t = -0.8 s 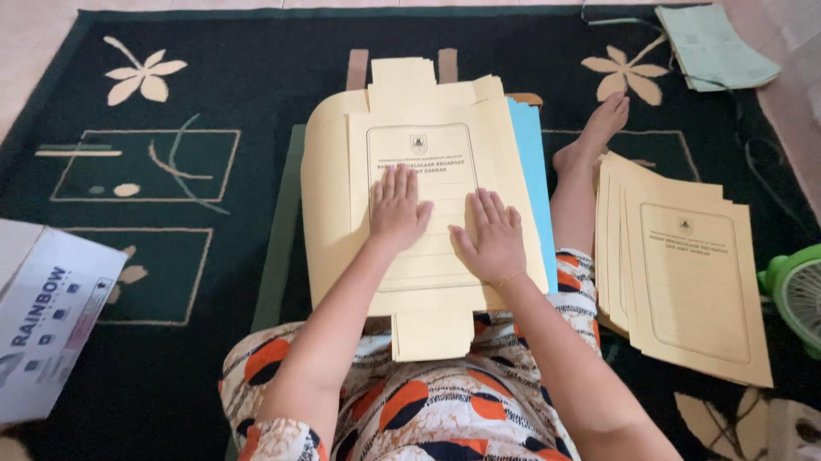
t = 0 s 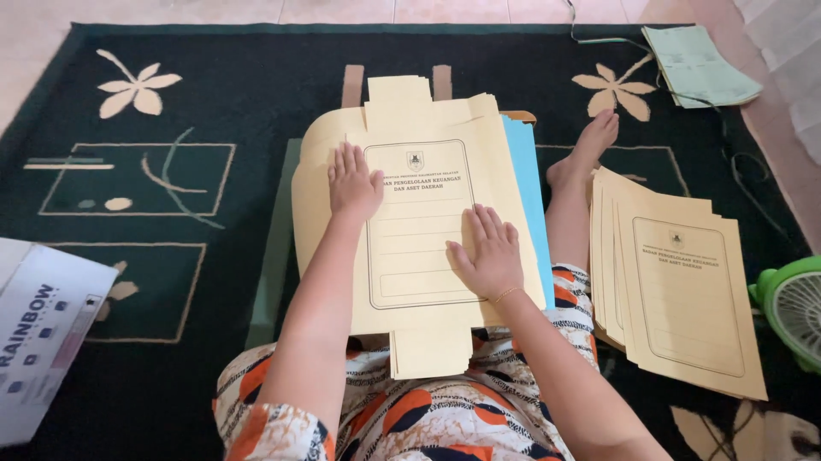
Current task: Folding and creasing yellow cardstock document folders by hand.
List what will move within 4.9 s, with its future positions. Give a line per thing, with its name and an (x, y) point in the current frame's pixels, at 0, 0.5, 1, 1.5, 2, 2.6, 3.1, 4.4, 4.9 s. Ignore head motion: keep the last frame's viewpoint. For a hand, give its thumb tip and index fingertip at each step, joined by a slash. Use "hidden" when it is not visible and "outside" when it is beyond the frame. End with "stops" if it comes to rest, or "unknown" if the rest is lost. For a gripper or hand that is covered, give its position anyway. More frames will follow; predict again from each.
yellow printed cardstock folder: (422, 224) (424, 222) (424, 223) (423, 224) (421, 222) (422, 224) (454, 238) (507, 279) (508, 274)
left hand: (378, 170)/(357, 149) (391, 275)/(367, 245) (436, 273)/(414, 240) (416, 171)/(398, 147) (388, 163)/(365, 143) (395, 256)/(368, 229) (440, 298)/(411, 262) (467, 382)/(433, 320) (426, 361)/(409, 326)
right hand: (450, 244)/(467, 214) (451, 243)/(468, 213) (452, 244)/(469, 215) (452, 244)/(468, 216) (448, 242)/(466, 215) (450, 244)/(466, 216) (482, 262)/(500, 232) (581, 377)/(574, 358) (584, 377)/(582, 352)

